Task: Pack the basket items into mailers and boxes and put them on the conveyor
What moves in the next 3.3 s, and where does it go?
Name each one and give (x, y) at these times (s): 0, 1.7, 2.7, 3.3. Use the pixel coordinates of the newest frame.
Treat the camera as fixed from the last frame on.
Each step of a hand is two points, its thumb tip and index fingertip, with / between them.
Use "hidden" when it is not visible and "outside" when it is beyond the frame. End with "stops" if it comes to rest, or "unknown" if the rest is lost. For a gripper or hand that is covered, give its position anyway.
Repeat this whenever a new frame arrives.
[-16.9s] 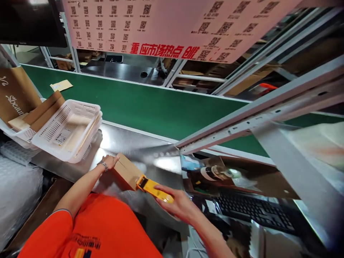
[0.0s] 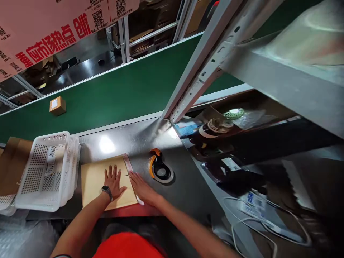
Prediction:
left hand: (125, 187)/(120, 170) (125, 198)/(120, 167) (130, 201)/(121, 167) (130, 171)/(120, 158)
right hand: (132, 190)/(125, 182) outside (137, 191)/(126, 180) (145, 227)/(131, 215)

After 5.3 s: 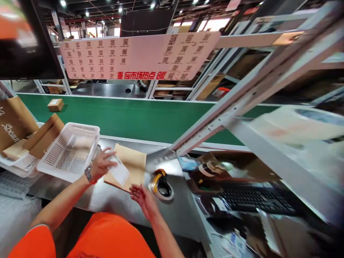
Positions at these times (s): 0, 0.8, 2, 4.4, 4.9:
white shipping label: (118, 170) (145, 193) (144, 189) (154, 210) (127, 179)
left hand: (108, 163)/(115, 165) (149, 198)/(143, 199) (149, 199)/(145, 199) (141, 209)/(145, 210) (110, 191)/(111, 194)
right hand: (138, 184)/(132, 187) (153, 199)/(147, 199) (153, 209)/(147, 207) (144, 206)/(142, 205) (124, 182)/(126, 188)

